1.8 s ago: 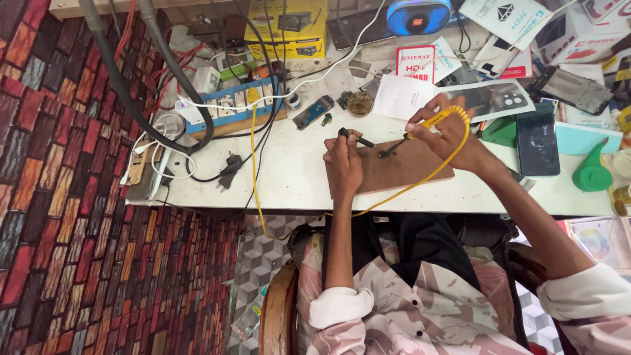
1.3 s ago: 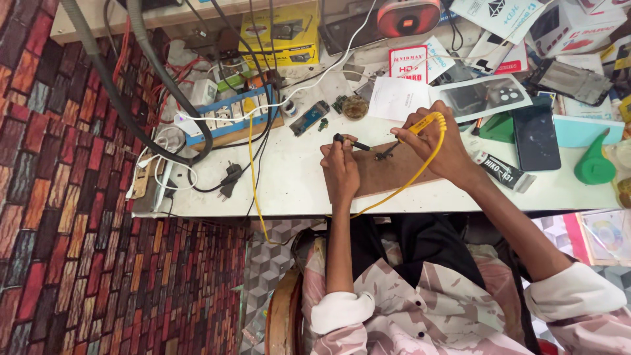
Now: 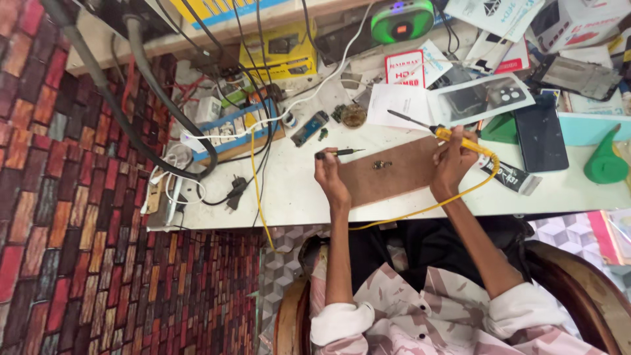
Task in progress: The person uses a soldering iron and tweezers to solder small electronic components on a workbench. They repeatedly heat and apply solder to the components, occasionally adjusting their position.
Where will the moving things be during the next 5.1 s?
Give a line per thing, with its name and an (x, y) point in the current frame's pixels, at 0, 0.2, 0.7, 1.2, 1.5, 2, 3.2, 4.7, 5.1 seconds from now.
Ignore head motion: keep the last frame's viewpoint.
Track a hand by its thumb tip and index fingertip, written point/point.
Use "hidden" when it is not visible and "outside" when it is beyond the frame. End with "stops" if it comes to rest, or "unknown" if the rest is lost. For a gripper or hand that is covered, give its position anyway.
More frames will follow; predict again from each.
yellow soldering iron: (446, 134) (431, 128) (411, 130) (396, 121) (393, 122) (409, 127) (397, 126) (456, 152) (442, 148)
black and green tweezers: (340, 153) (344, 151) (352, 137) (340, 146) (350, 150) outside hidden (342, 166) (351, 164)
left hand: (327, 152)/(335, 150) (339, 157)/(343, 152) (346, 142)/(349, 138) (338, 160)/(341, 149) (345, 172)/(354, 153) (598, 154)/outside (409, 206)/(415, 203) (330, 160)/(337, 162) (342, 158)/(348, 161)
right hand: (461, 126)/(450, 133) (437, 119)/(439, 125) (411, 129)/(416, 125) (396, 123)/(396, 120) (390, 126)/(390, 123) (526, 133)/(511, 143) (393, 128)/(394, 127) (477, 142)/(460, 149) (456, 130)/(449, 146)

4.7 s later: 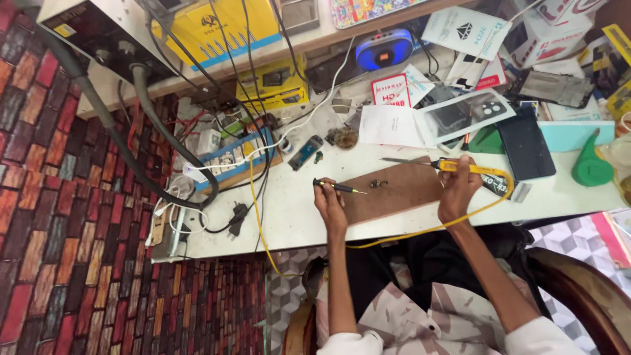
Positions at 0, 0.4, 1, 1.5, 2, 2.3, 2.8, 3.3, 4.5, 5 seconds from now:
yellow soldering iron: (449, 166) (435, 163) (431, 166) (431, 163) (434, 161) (435, 163) (442, 160) (436, 163) (440, 159) (436, 156)
black and green tweezers: (339, 186) (348, 184) (344, 184) (336, 180) (349, 183) (342, 183) (359, 182) (345, 184) (356, 181) (356, 180)
left hand: (327, 182)/(335, 183) (338, 179)/(345, 182) (333, 182)/(340, 181) (325, 181)/(333, 178) (340, 184)/(345, 182) (333, 184)/(339, 181) (349, 181)/(355, 180) (332, 183)/(340, 180) (347, 180)/(353, 178) (347, 179)/(353, 177)
right hand: (467, 155)/(451, 163) (446, 145)/(440, 161) (442, 151)/(434, 167) (444, 146)/(435, 163) (447, 145)/(435, 161) (449, 145)/(438, 163) (460, 143)/(445, 156) (449, 148)/(438, 164) (453, 142)/(442, 159) (446, 137)/(442, 153)

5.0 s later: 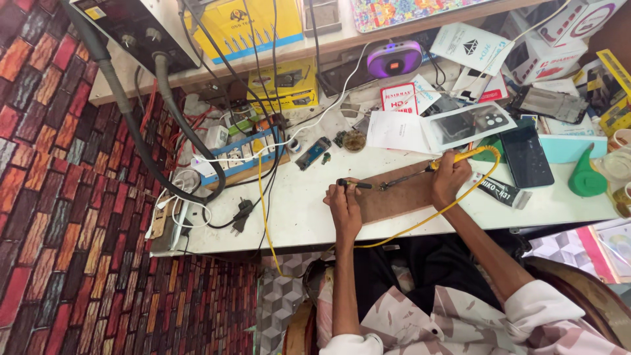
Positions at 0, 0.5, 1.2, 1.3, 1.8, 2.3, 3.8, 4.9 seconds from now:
yellow soldering iron: (438, 165) (413, 161) (391, 169) (393, 169) (399, 156) (403, 161) (409, 152) (404, 151)
black and green tweezers: (360, 184) (360, 187) (356, 187) (356, 186) (356, 185) (355, 185) (350, 193) (335, 192)
left hand: (351, 183)/(357, 181) (352, 187)/(357, 186) (348, 187)/(354, 185) (348, 187)/(355, 185) (348, 186)/(353, 185) (346, 185)/(351, 185) (338, 195)/(345, 193) (326, 195)/(331, 193)
right hand: (448, 147)/(443, 162) (410, 149)/(415, 164) (378, 170)/(389, 165) (381, 168)/(386, 163) (383, 158)/(402, 160) (389, 172)/(400, 164) (409, 155)/(415, 148) (410, 152)/(410, 149)

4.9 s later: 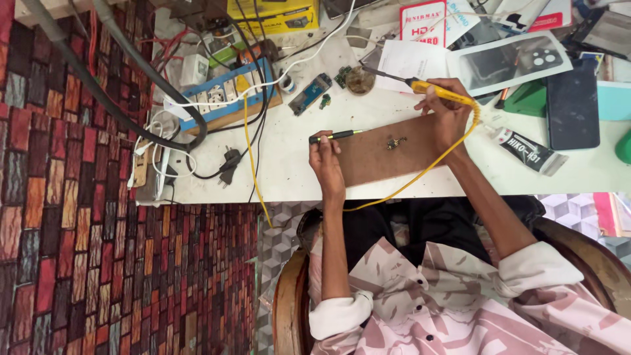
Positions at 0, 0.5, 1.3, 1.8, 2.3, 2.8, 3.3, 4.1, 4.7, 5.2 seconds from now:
yellow soldering iron: (422, 87) (491, 135) (472, 121) (470, 127) (465, 124) (466, 125) (464, 124) (462, 124) (457, 115) (449, 113)
black and green tweezers: (336, 135) (350, 139) (360, 139) (361, 143) (361, 139) (365, 138) (361, 137) (364, 138) stops
left hand: (325, 138)/(332, 135) (332, 138)/(342, 140) (349, 136)/(359, 139) (351, 139)/(361, 142) (350, 135)/(360, 140) (351, 134)/(363, 139) (347, 133)/(360, 137) (352, 131)/(362, 137) (354, 129)/(364, 134) (355, 128)/(363, 131)
right hand: (429, 88)/(429, 84) (521, 132)/(499, 130) (509, 109)/(479, 119) (507, 109)/(473, 125) (495, 108)/(466, 123) (498, 111)/(468, 126) (495, 108)/(465, 125) (490, 106)/(463, 123) (480, 94)/(462, 115) (464, 87)/(450, 111)

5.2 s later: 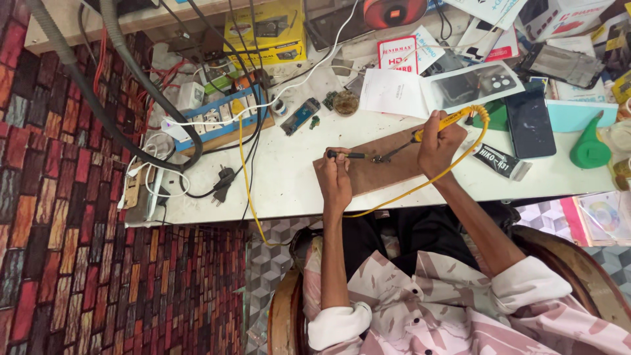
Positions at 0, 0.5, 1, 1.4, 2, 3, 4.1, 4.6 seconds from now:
yellow soldering iron: (424, 134) (416, 131) (405, 128) (406, 127) (408, 96) (399, 107) (369, 135) (369, 135)
black and green tweezers: (351, 155) (350, 155) (350, 154) (349, 152) (343, 140) (341, 150) stops
left hand: (341, 150)/(348, 154) (338, 150)/(346, 153) (339, 150)/(346, 152) (338, 150)/(346, 153) (333, 135)/(343, 139) (342, 167)/(339, 154) (345, 168)/(345, 159) (344, 170)/(344, 159)
right hand: (435, 112)/(425, 133) (422, 110)/(416, 130) (408, 108)/(409, 128) (395, 118)/(405, 134) (408, 96)/(406, 89) (396, 107)/(403, 105) (379, 154)/(366, 136) (379, 152)/(372, 138)

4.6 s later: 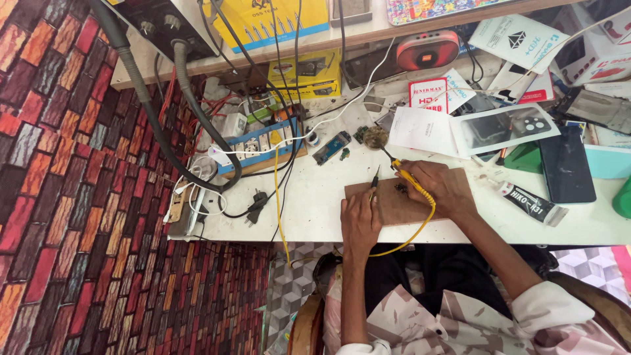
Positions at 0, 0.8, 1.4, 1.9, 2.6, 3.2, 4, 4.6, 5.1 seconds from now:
yellow soldering iron: (399, 168) (399, 166) (407, 156) (417, 150) (413, 152) (426, 146) (404, 155) (407, 155) (413, 153)
black and green tweezers: (374, 184) (375, 182) (386, 178) (387, 182) (383, 183) (361, 195) (352, 183) (361, 182) (342, 179)
left hand: (373, 201)/(373, 189) (380, 203)/(377, 189) (394, 199)/(389, 182) (390, 200)/(387, 193) (387, 194)/(385, 190) (333, 192)/(343, 190) (334, 188)/(339, 186) (350, 186)/(351, 183) (330, 195)/(330, 194)
right hand: (409, 185)/(402, 172) (407, 180)/(399, 167) (408, 164)/(413, 157) (415, 158)/(422, 150) (412, 158)/(417, 151) (421, 153)/(427, 141) (406, 162)/(402, 154) (413, 172)/(407, 153) (411, 163)/(412, 150)

